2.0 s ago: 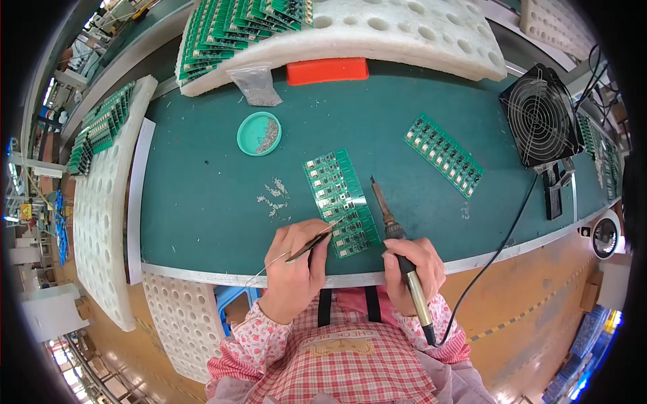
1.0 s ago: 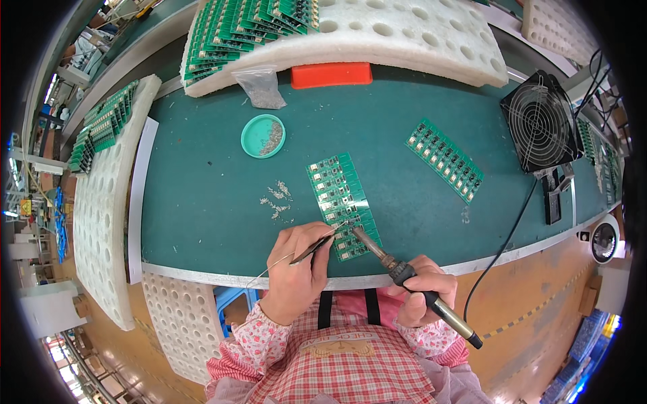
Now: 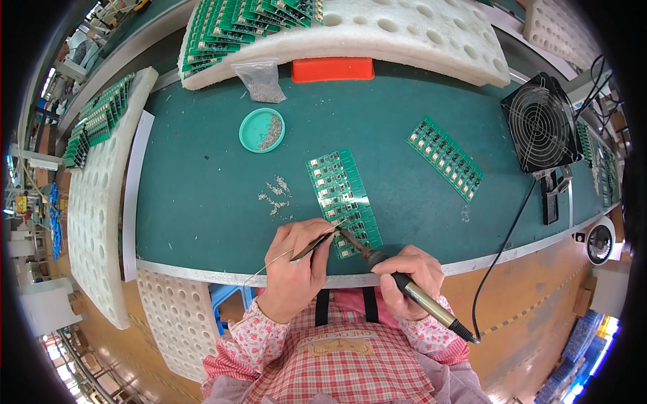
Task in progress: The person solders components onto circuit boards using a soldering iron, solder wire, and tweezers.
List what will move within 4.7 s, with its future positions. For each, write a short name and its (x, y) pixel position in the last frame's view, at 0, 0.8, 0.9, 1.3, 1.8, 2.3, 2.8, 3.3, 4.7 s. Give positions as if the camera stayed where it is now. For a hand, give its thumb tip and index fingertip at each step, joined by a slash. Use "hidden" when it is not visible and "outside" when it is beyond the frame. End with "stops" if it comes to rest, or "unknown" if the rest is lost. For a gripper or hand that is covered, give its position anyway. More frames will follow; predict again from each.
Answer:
soldering iron: (398, 277) (419, 271) (416, 268) (422, 269) (420, 267) (420, 267) (421, 269) (421, 271) (417, 294)
black tweezers: (312, 245) (313, 245) (310, 244) (255, 239) (265, 231) (268, 231) (270, 233) (305, 252) (309, 253)
solder wire: (285, 253) (286, 253) (284, 253) (243, 245) (247, 243) (249, 243) (251, 246) (283, 260) (285, 261)
right hand: (376, 272)/(381, 266) (398, 266)/(405, 261) (397, 263)/(404, 258) (405, 265)/(410, 257) (409, 265)/(412, 256) (413, 268)/(412, 256) (410, 265)/(413, 256) (404, 263)/(407, 256) (401, 301)/(395, 293)

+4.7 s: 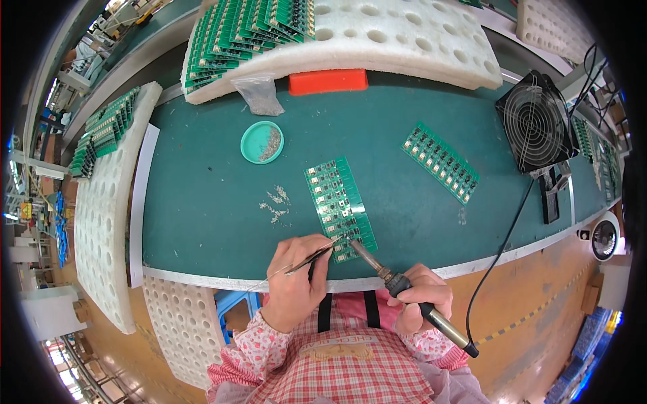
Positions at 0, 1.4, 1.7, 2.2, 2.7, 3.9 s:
soldering iron: (414, 297) (398, 292) (408, 292) (380, 244) (384, 236) (383, 238)
black tweezers: (309, 260) (312, 261) (313, 262) (302, 262) (258, 239) (271, 240)
solder wire: (286, 267) (288, 268) (288, 268) (277, 269) (242, 249) (251, 252)
left hand: (323, 252)/(326, 243) (325, 252)/(327, 242) (326, 252)/(329, 243) (317, 254)/(318, 244) (276, 235)/(274, 227) (283, 235)/(285, 230)
right hand: (398, 303)/(393, 297) (377, 283)/(381, 280) (385, 284)/(391, 282) (363, 260)/(366, 232) (366, 248)/(370, 220) (367, 250)/(372, 223)

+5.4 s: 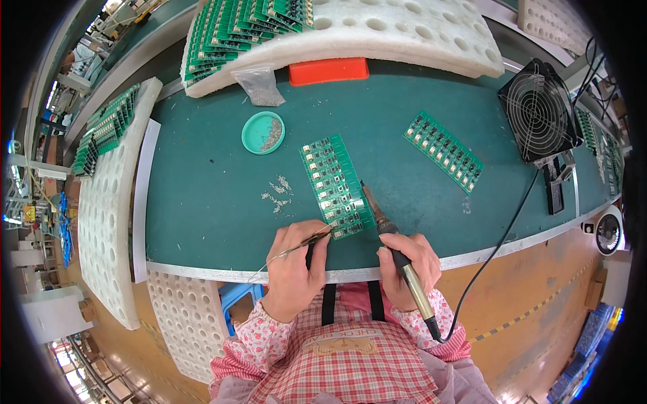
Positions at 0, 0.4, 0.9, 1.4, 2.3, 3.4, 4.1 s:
soldering iron: (398, 256) (399, 257) (416, 280) (412, 279) (404, 274) (422, 266) (421, 266)
black tweezers: (306, 242) (307, 243) hidden hidden hidden (284, 243) (266, 230)
solder wire: (283, 252) (284, 252) hidden hidden hidden (265, 255) (248, 241)
right hand: (378, 247)/(388, 235) (379, 249)/(388, 239) (404, 289)/(400, 279) (399, 288)/(401, 276) (378, 268)/(385, 262) (407, 261)/(410, 254) (415, 270)/(414, 256)

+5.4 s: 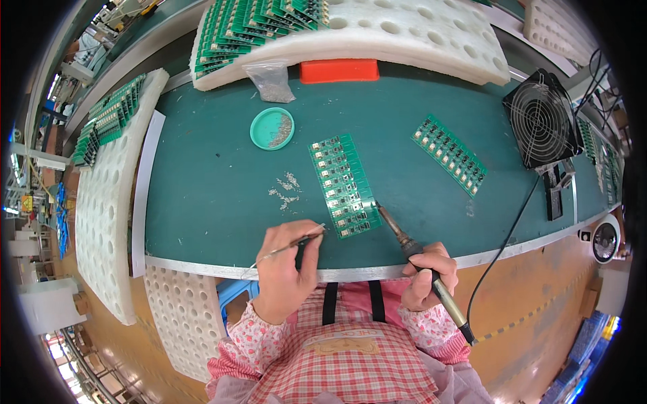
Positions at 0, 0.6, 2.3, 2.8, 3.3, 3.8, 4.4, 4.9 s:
soldering iron: (427, 269) (426, 271) (424, 289) (421, 286) (407, 287) (390, 299) (414, 293) (387, 226)
black tweezers: (299, 240) (315, 251) hidden (322, 250) (322, 250) (322, 251) (322, 251) (236, 236)
solder wire: (277, 251) (290, 259) hidden (296, 256) (296, 257) (296, 257) (296, 257) (208, 250)
left hand: (310, 237)/(315, 231) (329, 245)/(334, 238) unknown
right hand: (419, 268)/(416, 257) (417, 268)/(414, 256) (425, 301)/(412, 287) (420, 294)/(410, 284) (391, 283)/(392, 280) (377, 292)/(376, 287) (399, 286)/(405, 284) (356, 245)/(375, 206)

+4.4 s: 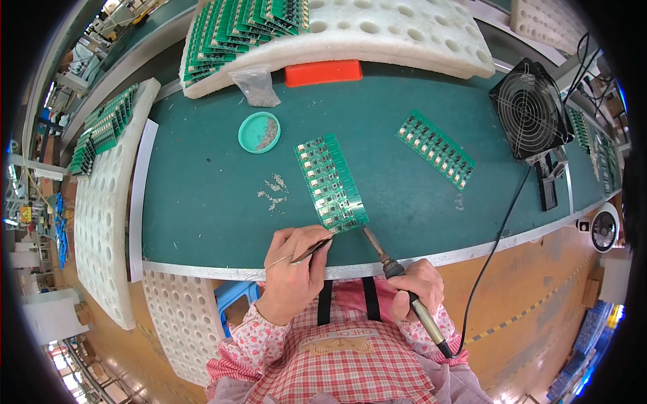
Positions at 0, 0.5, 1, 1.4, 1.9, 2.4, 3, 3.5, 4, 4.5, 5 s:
soldering iron: (405, 289) (374, 223) (409, 225) (416, 263) (451, 289) (416, 296) (411, 298) (429, 300) (446, 291) (448, 289) (432, 289)
black tweezers: (311, 250) (228, 238) (230, 225) stops
solder wire: (286, 257) (201, 252) (229, 258) (339, 281) (320, 254) (317, 257) (319, 258) (320, 258) (338, 262) stops
green circuit board panel: (332, 185) (330, 183) (353, 185) (353, 185) (353, 185) (353, 185) (353, 185) (353, 185) (366, 189) stops
left hand: (323, 244)/(326, 235) (228, 245)/(226, 236) (260, 248)/(252, 247) (366, 287)/(356, 287) (357, 252)/(347, 260) (360, 254)/(354, 251) (363, 254)/(352, 259) (361, 253)/(352, 258) (379, 258)/(371, 262) (374, 255)/(366, 258) (376, 252)/(368, 254)
right hand: (390, 282)/(395, 279) (345, 243)/(361, 203) (380, 244)/(394, 206) (400, 287)/(395, 278) (434, 281)/(440, 272) (403, 287)/(410, 281) (396, 285)/(401, 282) (413, 290)/(422, 289) (430, 284)/(441, 276) (434, 280)/(440, 275) (413, 273)/(422, 272)

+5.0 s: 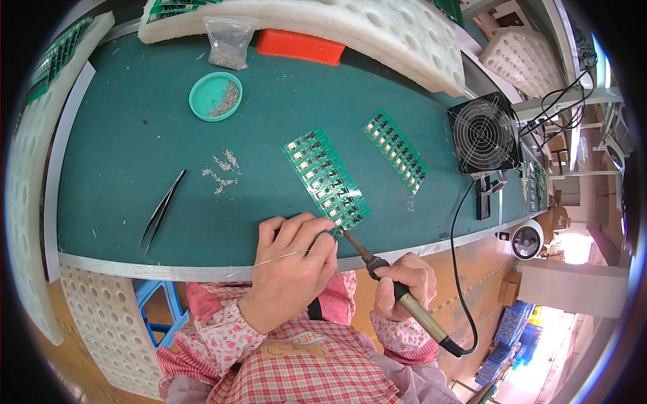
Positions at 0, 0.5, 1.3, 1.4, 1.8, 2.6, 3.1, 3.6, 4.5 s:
soldering iron: (396, 287) (374, 295) (398, 284) (395, 283) (388, 281) (396, 286) (393, 280) (382, 272) (381, 290)
solder wire: (284, 256) (284, 256) (276, 243) (275, 242) (276, 243) (274, 245) (268, 237) stops
left hand: (328, 248)/(323, 250) (328, 248)/(323, 248) (323, 238)/(317, 242) (322, 238)/(317, 240) (322, 238)/(321, 231) (321, 239)/(318, 238) (318, 232)/(311, 235) (318, 227)/(316, 219) (316, 228)/(312, 225)
right hand: (375, 270)/(386, 270) (361, 276)/(367, 275) (379, 270)/(389, 267) (373, 267)/(384, 264) (366, 263)/(377, 261) (375, 270)/(384, 268) (375, 264)/(384, 262) (360, 255)/(374, 252) (363, 271)/(371, 270)

